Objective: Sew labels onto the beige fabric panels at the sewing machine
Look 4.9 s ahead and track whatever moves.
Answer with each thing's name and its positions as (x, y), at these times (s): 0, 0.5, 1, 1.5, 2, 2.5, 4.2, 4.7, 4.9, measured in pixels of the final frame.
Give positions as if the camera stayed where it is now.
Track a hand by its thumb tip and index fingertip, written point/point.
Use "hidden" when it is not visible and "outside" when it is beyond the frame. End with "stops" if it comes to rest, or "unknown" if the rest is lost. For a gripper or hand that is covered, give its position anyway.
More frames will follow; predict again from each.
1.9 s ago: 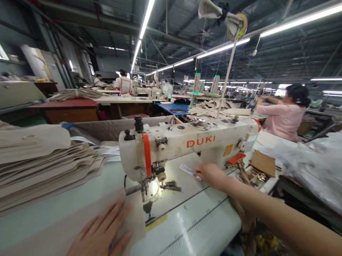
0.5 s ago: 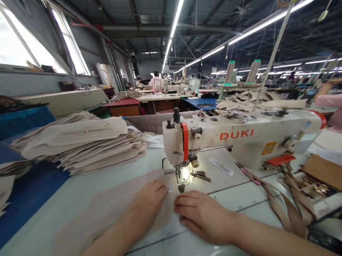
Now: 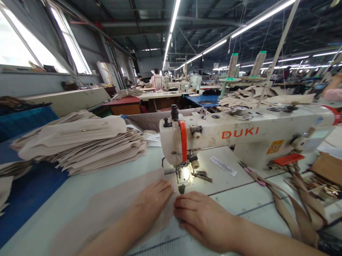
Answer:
beige fabric panel: (118, 216) (121, 211) (120, 211) (121, 213) (128, 199) (130, 198) hidden hidden (71, 131)
white label strip: hidden hidden hidden (147, 192) (153, 182) (154, 181) hidden hidden (117, 126)
left hand: (165, 192)/(173, 196) (167, 192)/(175, 191) (163, 193)/(176, 189) (166, 198)/(175, 190) (171, 188)/(181, 181) (173, 188)/(180, 180) unknown
right hand: (180, 227)/(173, 219) (179, 227)/(174, 220) (183, 224)/(177, 219) (181, 193)/(179, 194) (184, 185)/(184, 188) (184, 183)/(185, 186) (184, 193)/(181, 197) stops

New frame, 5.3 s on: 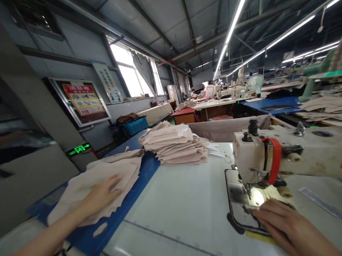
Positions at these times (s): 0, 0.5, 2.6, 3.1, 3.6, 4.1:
beige fabric panel: (96, 185) (85, 174) hidden hidden (201, 187) (201, 209)
white label strip: hidden hidden (328, 193) (331, 191) (333, 190) (263, 209)
small pile of white label strips: (322, 204) (322, 204) (319, 192) (320, 193) (322, 194) (333, 202)
left hand: (130, 178)/(125, 177) (91, 167)/(100, 168) unknown
right hand: (262, 221)/(253, 220) (261, 221)/(253, 220) outside unknown

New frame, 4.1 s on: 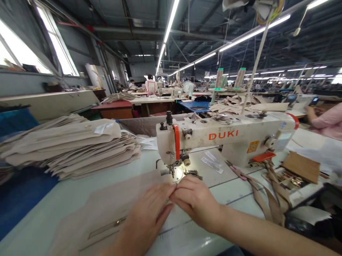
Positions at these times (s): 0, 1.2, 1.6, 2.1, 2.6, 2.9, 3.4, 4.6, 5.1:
beige fabric panel: (112, 217) (116, 211) (116, 211) (114, 217) (119, 207) (120, 204) (123, 203) hidden hidden
white label strip: (174, 186) hidden hidden (145, 190) (149, 182) (149, 180) (150, 179) hidden hidden
left hand: (168, 204)/(173, 188) (163, 189)/(171, 192) (163, 190)/(171, 191) (165, 199)/(171, 188) (168, 188)/(173, 180) stops
right hand: (172, 198)/(173, 205) (176, 211)/(172, 211) (177, 212)/(172, 211) (175, 191)/(174, 192) (177, 184)/(177, 186) (177, 183)/(177, 186) (177, 183)/(177, 185) (178, 189)/(176, 194) (178, 188)/(175, 195)

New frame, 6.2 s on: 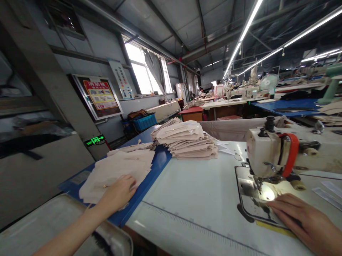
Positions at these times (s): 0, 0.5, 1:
beige fabric panel: (115, 174) (112, 170) (168, 204)
left hand: (136, 187)/(135, 189) (126, 167)/(124, 173) (202, 188)/(197, 192)
right hand: (274, 211)/(265, 207) (273, 210)/(264, 207) (273, 203)/(266, 207)

